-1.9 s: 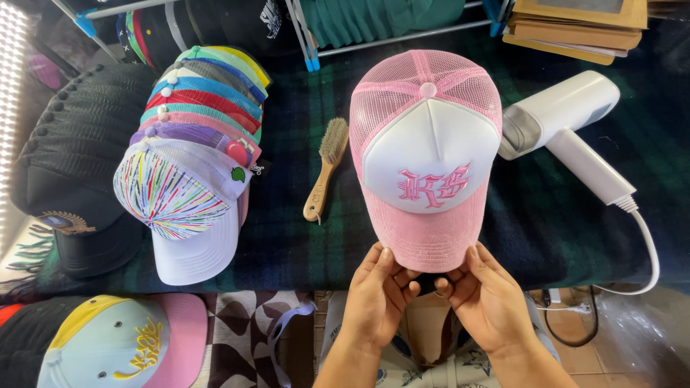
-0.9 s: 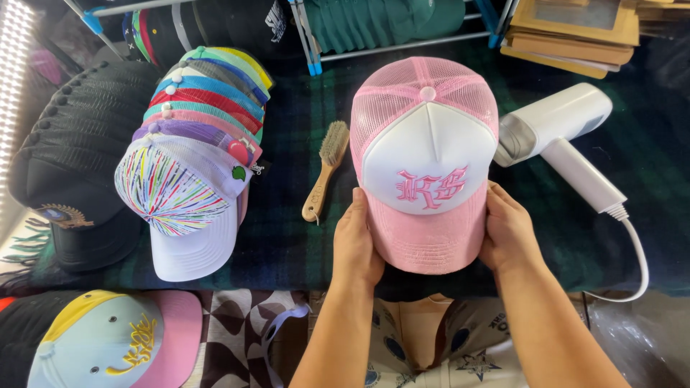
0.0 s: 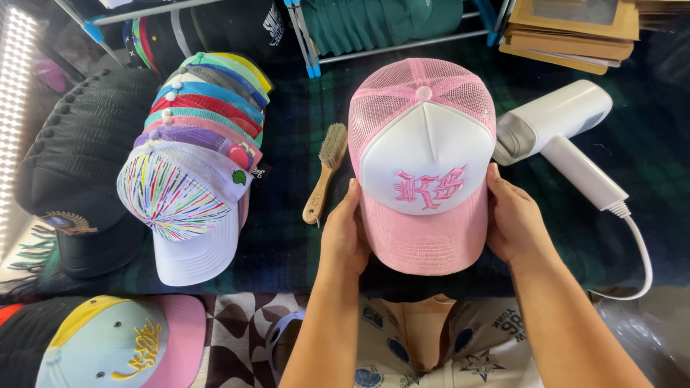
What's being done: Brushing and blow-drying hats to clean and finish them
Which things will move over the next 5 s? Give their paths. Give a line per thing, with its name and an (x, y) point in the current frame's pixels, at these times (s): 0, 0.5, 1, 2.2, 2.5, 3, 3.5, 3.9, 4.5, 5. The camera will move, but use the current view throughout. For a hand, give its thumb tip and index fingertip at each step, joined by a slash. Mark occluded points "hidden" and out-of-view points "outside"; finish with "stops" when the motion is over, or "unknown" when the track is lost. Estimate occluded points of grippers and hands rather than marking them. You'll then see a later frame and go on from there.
wooden cleaning brush: (326, 172) (326, 172) (326, 172) (329, 164) (328, 133) (420, 97) (413, 85) (410, 52) (517, 120) (342, 40)
left hand: (356, 179)/(373, 183) (354, 184)/(374, 193) (355, 186)/(377, 200) (329, 192)/(317, 170) (333, 198)/(311, 171) (365, 142)/(383, 117) (365, 124)/(377, 94) (350, 68)/(371, 47) (471, 101)/(486, 91) (304, 50)/(317, 35)
right hand: (492, 161)/(471, 183) (489, 162)/(476, 187) (490, 166)/(471, 180) (491, 132)/(464, 131) (489, 140)/(468, 130) (487, 139)/(467, 127) (487, 140)/(468, 127) (483, 144)/(469, 130) (482, 143)/(463, 134) (482, 137)/(458, 138)

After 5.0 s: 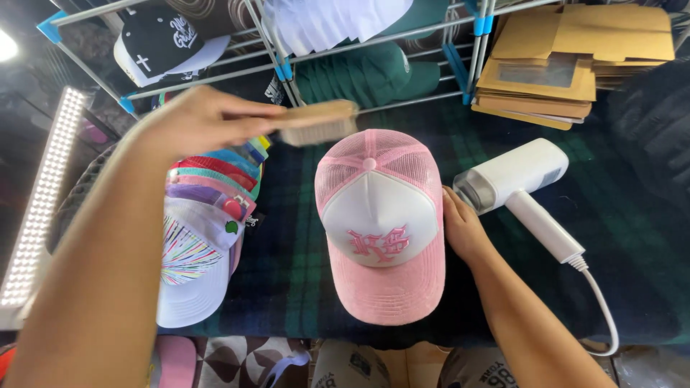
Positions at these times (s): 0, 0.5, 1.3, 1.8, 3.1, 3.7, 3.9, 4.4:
wooden cleaning brush: (300, 121) (386, 138) (392, 129) (465, 200) (341, 127) (304, 244) (308, 274) (335, 254)
left hand: (270, 129)/(285, 115) (352, 145)/(368, 130) (364, 156)/(377, 137) (446, 187)/(434, 185) (338, 121)/(323, 136) (311, 292)/(299, 262) (314, 324)/(304, 285) (318, 337)/(305, 300)
right hand: (444, 189)/(427, 189) (441, 191)/(427, 184) (437, 188)/(425, 183) (430, 205)/(424, 204) (433, 192)/(420, 192) (439, 195)/(430, 189) (465, 209)/(453, 199) (380, 306)/(384, 242)

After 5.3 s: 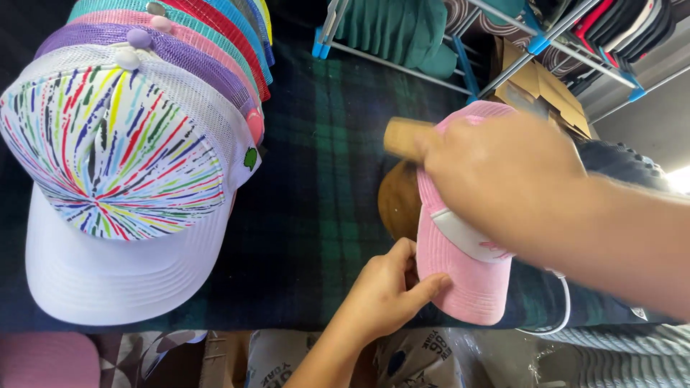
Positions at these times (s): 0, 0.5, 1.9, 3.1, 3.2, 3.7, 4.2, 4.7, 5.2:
wooden cleaning brush: (415, 142) (415, 112) (518, 156) (580, 163) (595, 144) (549, 107) (565, 225) (560, 102) (516, 273)
left hand: (445, 282)/(426, 268) (446, 281)/(422, 272) (445, 276)/(432, 263) (441, 280)/(425, 273) (440, 280)/(424, 273) (439, 280)/(422, 271) (445, 275)/(428, 260) (431, 271)/(416, 254) (442, 263)/(423, 236)
right hand: (491, 170)/(417, 144) (452, 104)/(463, 113) (588, 162)/(564, 130) (598, 173)/(576, 156) (617, 176)/(596, 148) (576, 126)/(546, 104) (571, 256)/(561, 233) (581, 129)/(556, 97) (517, 313)/(524, 276)

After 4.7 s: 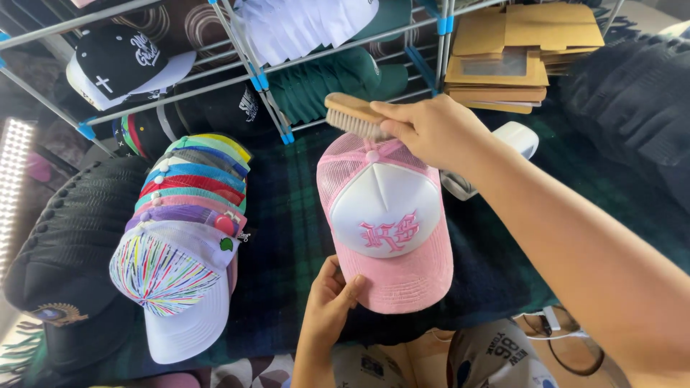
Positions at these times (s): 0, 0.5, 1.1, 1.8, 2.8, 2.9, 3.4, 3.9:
wooden cleaning brush: (369, 115) (465, 250) (509, 269) (487, 261) (430, 345) (431, 274) (428, 308) (346, 251)
left hand: (361, 278)/(356, 267) (363, 268)/(361, 250) (364, 267)/(361, 243) (361, 270)/(367, 248) (350, 268)/(365, 248) (350, 268)/(365, 248) (314, 257)/(355, 255) (298, 260)/(354, 250)
right hand: (390, 127)/(376, 108) (474, 290)/(480, 250) (525, 321)/(518, 277) (504, 315)/(504, 277) (499, 347)/(435, 321) (497, 314)/(436, 289) (487, 335)/(436, 299) (400, 276)/(340, 245)

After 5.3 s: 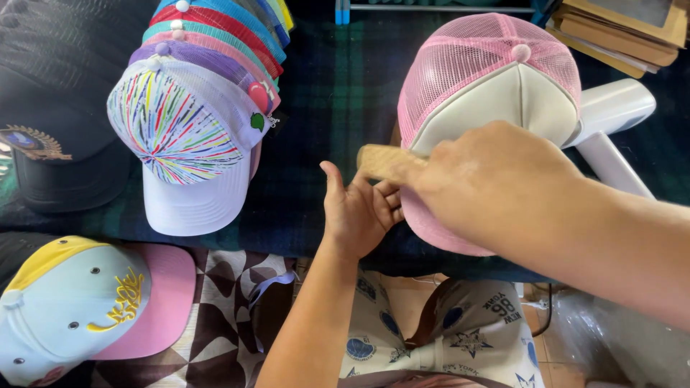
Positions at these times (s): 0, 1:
wooden cleaning brush: (401, 166) (544, 255)
left hand: (321, 162)/(389, 150) (357, 166)/(398, 158)
right hand: (438, 212)/(431, 213) (589, 302)/(555, 259)

